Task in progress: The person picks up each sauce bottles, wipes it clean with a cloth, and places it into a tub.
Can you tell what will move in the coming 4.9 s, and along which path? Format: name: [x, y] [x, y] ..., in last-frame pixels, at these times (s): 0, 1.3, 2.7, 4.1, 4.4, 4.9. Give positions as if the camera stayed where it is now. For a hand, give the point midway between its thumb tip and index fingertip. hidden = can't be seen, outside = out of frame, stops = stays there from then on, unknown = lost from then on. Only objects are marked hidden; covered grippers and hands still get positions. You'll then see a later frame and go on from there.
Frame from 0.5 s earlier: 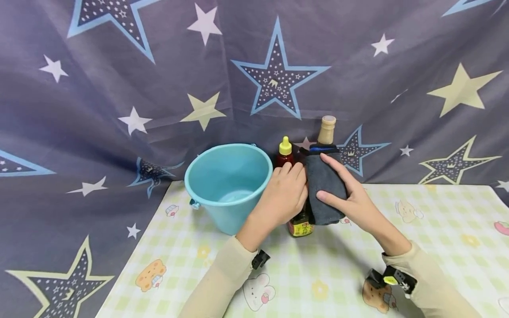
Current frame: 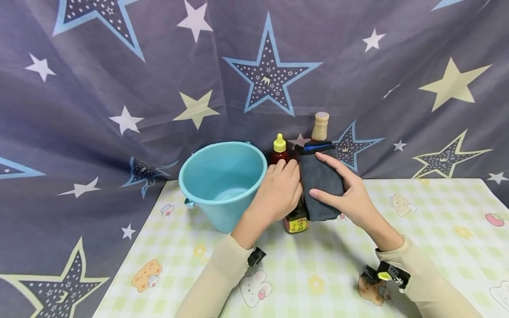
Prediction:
dark gray folded cloth: [321, 183] [319, 186] [318, 197] [323, 211] stops
left hand: [293, 175] [296, 172] [298, 166] stops
right hand: [308, 172] [308, 171] [305, 182] [305, 198] stops

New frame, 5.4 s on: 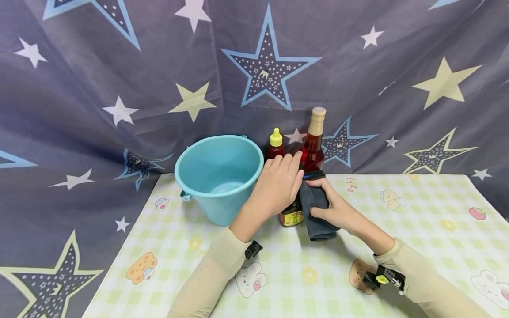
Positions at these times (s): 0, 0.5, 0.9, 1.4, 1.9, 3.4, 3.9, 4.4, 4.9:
dark gray folded cloth: [318, 208] [318, 208] [318, 207] [318, 207] [319, 209] [328, 196] [339, 159] [331, 156] [332, 160]
right hand: [301, 195] [301, 194] [301, 195] [302, 196] [302, 197] [314, 193] [327, 157] [324, 151] [325, 153]

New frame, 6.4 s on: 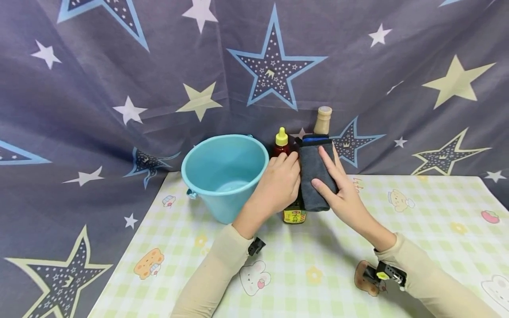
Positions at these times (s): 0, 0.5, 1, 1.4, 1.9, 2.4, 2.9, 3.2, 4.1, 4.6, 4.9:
dark gray folded cloth: [317, 174] [318, 180] [317, 185] [317, 189] [317, 202] [318, 204] [321, 210] [322, 212] [327, 227] stops
right hand: [310, 165] [310, 171] [308, 174] [306, 178] [303, 192] [304, 195] [307, 200] [307, 202] [307, 212] stops

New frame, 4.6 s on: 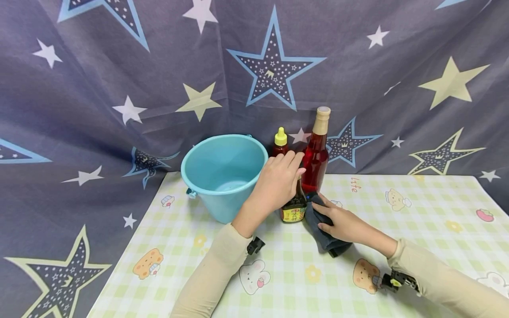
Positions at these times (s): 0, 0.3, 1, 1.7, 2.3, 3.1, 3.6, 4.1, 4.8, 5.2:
dark gray folded cloth: [327, 227] [328, 227] [334, 223] [346, 180] [322, 172] [323, 174] [314, 181] [314, 186] [314, 194] [314, 198]
right hand: [306, 213] [306, 213] [312, 212] [329, 170] [315, 162] [318, 162] [306, 170] [305, 176] [303, 185] [303, 188]

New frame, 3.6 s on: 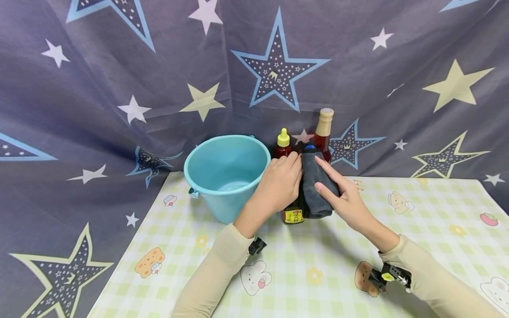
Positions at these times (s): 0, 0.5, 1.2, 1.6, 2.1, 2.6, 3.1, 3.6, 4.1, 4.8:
dark gray folded cloth: [317, 182] [317, 187] [316, 195] [317, 199] [320, 206] [323, 209] stops
right hand: [309, 171] [307, 177] [306, 186] [306, 189] [308, 198] [310, 201] stops

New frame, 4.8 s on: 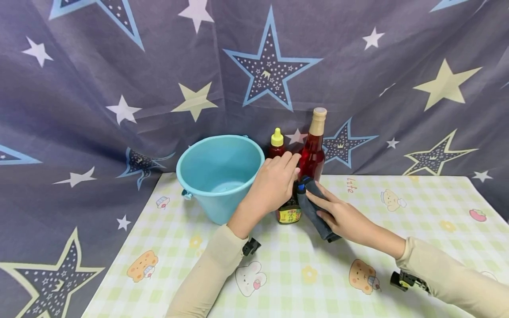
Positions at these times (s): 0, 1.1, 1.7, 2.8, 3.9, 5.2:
dark gray folded cloth: [318, 210] [320, 215] [319, 216] [319, 217] [322, 218] [324, 229]
right hand: [305, 202] [305, 206] [305, 206] [304, 206] [305, 206] [306, 220]

